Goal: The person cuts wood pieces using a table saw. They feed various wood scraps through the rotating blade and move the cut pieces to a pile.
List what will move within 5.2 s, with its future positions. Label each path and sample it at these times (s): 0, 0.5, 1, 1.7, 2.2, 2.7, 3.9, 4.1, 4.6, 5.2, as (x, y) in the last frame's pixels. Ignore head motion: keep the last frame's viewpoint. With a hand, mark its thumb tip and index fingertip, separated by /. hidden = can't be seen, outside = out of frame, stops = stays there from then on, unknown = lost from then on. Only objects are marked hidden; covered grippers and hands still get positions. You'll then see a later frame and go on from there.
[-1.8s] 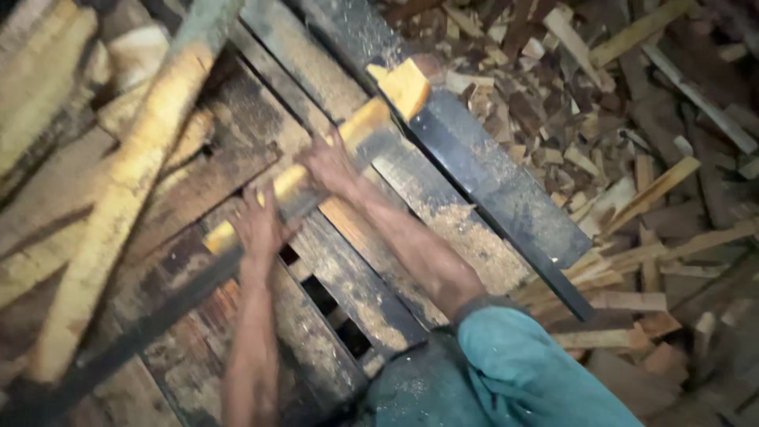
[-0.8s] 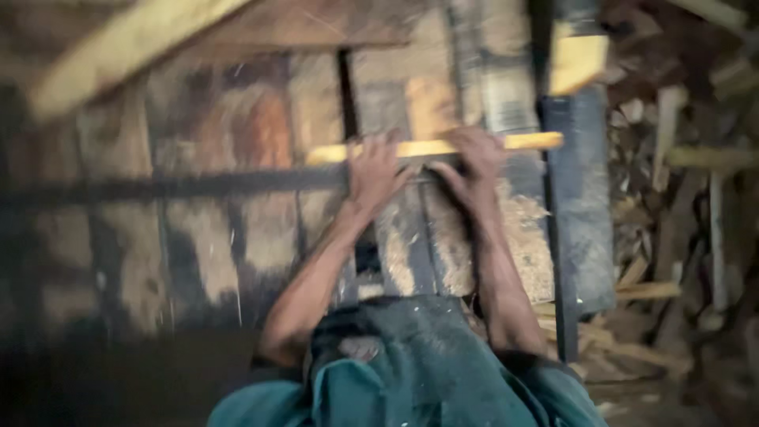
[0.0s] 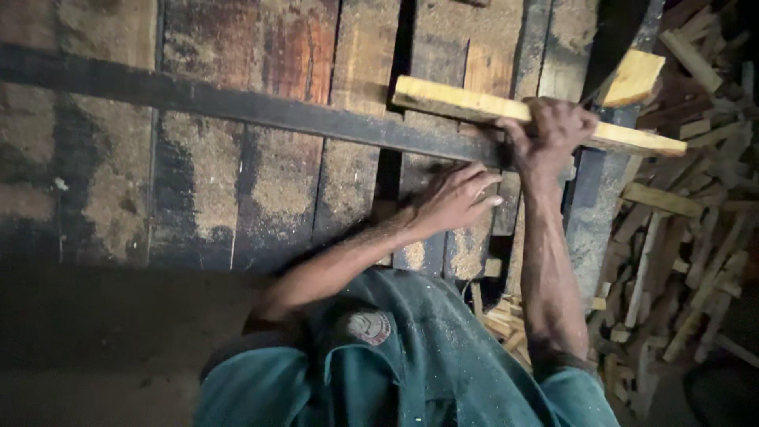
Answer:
short yellow wood plank: (536, 117) (526, 123) (511, 117) (509, 123) (520, 125) (547, 70) hidden hidden hidden hidden
long yellow plank with a grey-green end: outside outside outside outside outside outside outside (418, 60) (519, 140) (493, 85)
sliding wooden saw table with a metal fence: (291, 71) (291, 71) (291, 71) (291, 71) (283, 74) (313, 29) (278, 98) (247, 47) (247, 47) (264, 13)
left hand: (501, 195)/(497, 175) (458, 152)/(434, 106) (508, 303)/(495, 284) (458, 161)/(457, 100) (458, 165)/(447, 108) (500, 130)/(492, 55) outside (391, 88)/(411, 34) (448, 172)/(461, 105) (451, 131)/(459, 48)
right hand: (495, 119)/(528, 99) (489, 129)/(516, 108) (479, 122)/(508, 102) (475, 124)/(503, 111) (465, 129)/(496, 102) (494, 82)/(509, 53) (404, 149)/(424, 127) (415, 101)/(456, 57) (488, 150)/(517, 134) (502, 97)/(527, 77)

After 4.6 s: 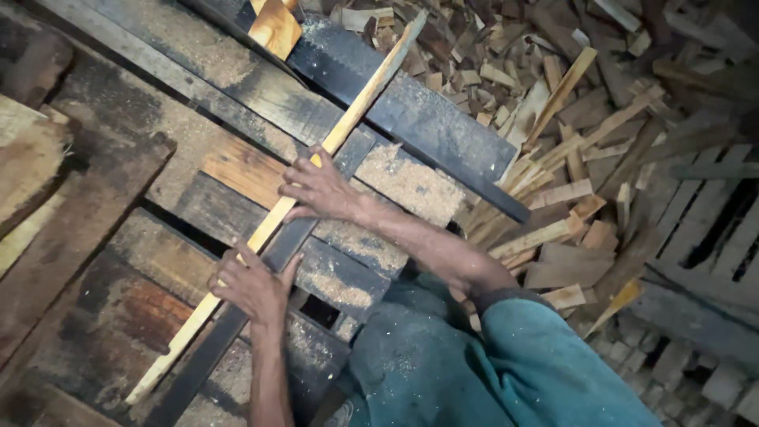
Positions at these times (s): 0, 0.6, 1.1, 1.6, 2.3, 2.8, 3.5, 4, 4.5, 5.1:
long yellow plank with a grey-green end: (280, 211) (211, 213) (260, 223) (208, 190) (262, 241) (263, 243) (253, 264) (223, 217) (450, 181) (574, 268)
sliding wooden saw table with a metal fence: (154, 320) (127, 333) (162, 302) outside outside outside (134, 372) (163, 314) (149, 379) (149, 379)
left hand: (302, 255)/(237, 238) (266, 238)/(191, 215) (270, 233)/(247, 229) (175, 313)/(158, 286) (262, 330)/(188, 329) (231, 330)/(192, 331) (256, 322)/(203, 314) (233, 297)/(177, 258) (142, 344)/(94, 331) (82, 356)/(29, 339)
right hand: (289, 223)/(284, 192) (247, 192)/(238, 160) (310, 219)/(305, 189) (175, 245)/(162, 208) (259, 277)/(251, 251) (255, 276)/(256, 248) (246, 269)/(235, 240) (234, 223)/(219, 197) (421, 230)/(441, 219) (336, 235)/(334, 223)

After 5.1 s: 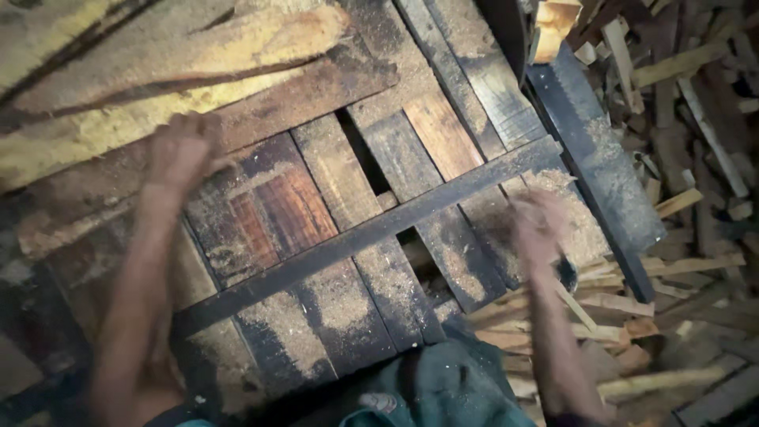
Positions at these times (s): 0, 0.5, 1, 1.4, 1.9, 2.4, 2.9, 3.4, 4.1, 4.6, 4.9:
reddish-brown wood plank: (219, 136) (230, 145) (396, 185) (445, 181) (433, 167) (421, 162) (433, 185) (492, 102) (424, 187) (437, 193) (446, 191)
sliding wooden saw table with a metal fence: (296, 219) (296, 219) (296, 219) (296, 219) (312, 204) (302, 203) (308, 184) (306, 201) (306, 201) (306, 201) (318, 207)
left hand: (234, 167)/(213, 126) (295, 189)/(269, 140) (334, 210)/(322, 197) (396, 210)/(383, 189) (395, 213)/(357, 185) (410, 199)/(376, 166) (421, 188)/(404, 178) (496, 191)/(471, 169) (393, 220)/(383, 193) (402, 215)/(391, 200) (414, 237)/(398, 202)
right hand: (518, 208)/(524, 197) (377, 138)/(387, 94) (532, 166)/(539, 144) (437, 196)/(452, 164) (430, 176)/(438, 155) (432, 157)/(433, 139) (506, 201)/(515, 181) (506, 126)/(521, 110) (417, 194)/(431, 175) (426, 201)/(440, 183) (432, 205)/(447, 192)

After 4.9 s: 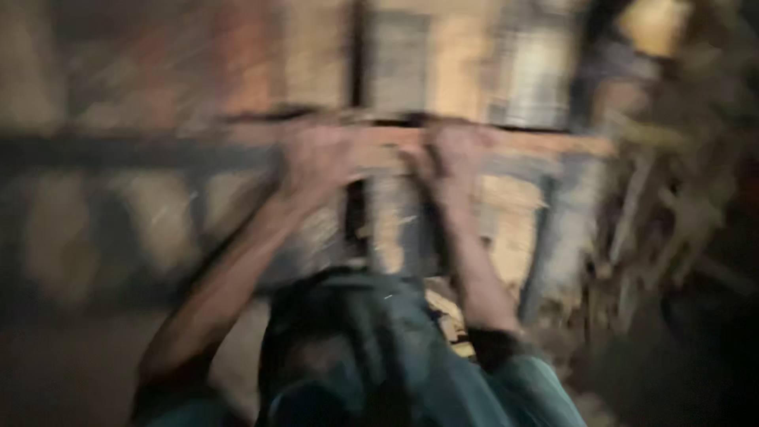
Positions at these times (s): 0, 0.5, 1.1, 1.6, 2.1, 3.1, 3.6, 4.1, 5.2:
reddish-brown wood plank: (421, 136) (386, 59) (423, 129) hidden hidden hidden hidden hidden hidden
tan plank with an orange edge: outside outside outside outside (272, 88) (408, 102) (367, 121) (459, 115) (383, 117)
sliding wooden saw table with a metal fence: (249, 89) (226, 60) (245, 54) (233, 113) (233, 113) (255, 68) (248, 122) (198, 74) (176, 99)
left hand: (359, 179)/(354, 126) (352, 127)/(343, 43) (323, 117)/(322, 80) outside (294, 110)/(295, 94) (380, 159)/(387, 89) (381, 151)/(367, 117) (432, 129)/(421, 106) (294, 169)/(272, 117)
right hand: (396, 148)/(421, 139) (393, 75)/(416, 42) (408, 139)/(431, 119) outside (288, 106)/(281, 74) (446, 133)/(463, 105) (425, 132)/(437, 112) (508, 206)/(516, 170) (370, 139)/(388, 118)

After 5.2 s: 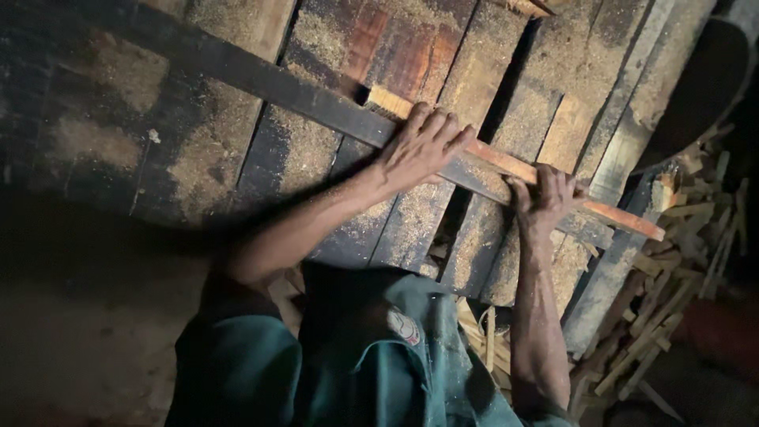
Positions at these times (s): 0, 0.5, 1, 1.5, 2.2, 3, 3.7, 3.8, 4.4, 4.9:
tan plank with an orange edge: (516, 166) (510, 177) (501, 176) (528, 157) (592, 358) hidden hidden hidden hidden hidden
wide yellow plank with a rounded end: outside outside outside outside outside (430, 113) (413, 110) (427, 94) (473, 167) (701, 146)
sliding wooden saw table with a metal fence: (409, 65) (409, 65) (418, 89) (441, 123) (468, 113) (468, 113) (446, 98) (460, 86) (407, 113) (366, 81)
left hand: (437, 173)/(469, 121) (439, 175)/(466, 128) (422, 193)/(441, 140) (444, 182)/(476, 114) (435, 50)/outside (498, 171)/(528, 125) (492, 189)/(512, 132) (498, 183)/(519, 123) (506, 199)/(504, 182) (619, 212)/(623, 183)
right hand: (508, 177)/(535, 166) (502, 182)/(528, 177) (512, 195)/(535, 184) (528, 168)/(553, 146) (574, 350)/(593, 369) (504, 172)/(552, 145) (529, 167)/(551, 157) (534, 163)/(562, 148) (535, 229)/(560, 224) (667, 224)/(683, 189)

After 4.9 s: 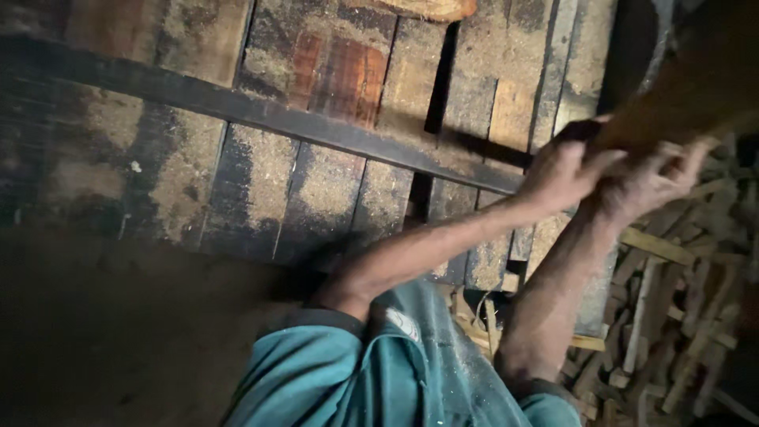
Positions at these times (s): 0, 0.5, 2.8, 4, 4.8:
wide yellow plank with a rounded end: (670, 101) (519, 147) hidden hidden hidden
bark-edged plank with an orange tip: (427, 7) hidden outside (474, 62) (575, 141)
sliding wooden saw table with a metal fence: (350, 89) (350, 89) (350, 89) (350, 89) (374, 45)
left hand: (608, 155)/(606, 130) (455, 171)/(481, 117) outside (405, 95)/(407, 70) (459, 155)/(483, 98)
right hand: (652, 153)/(660, 124) (505, 155)/(535, 143) (650, 198)/(661, 200) (546, 127)/(577, 86) (493, 129)/(513, 113)

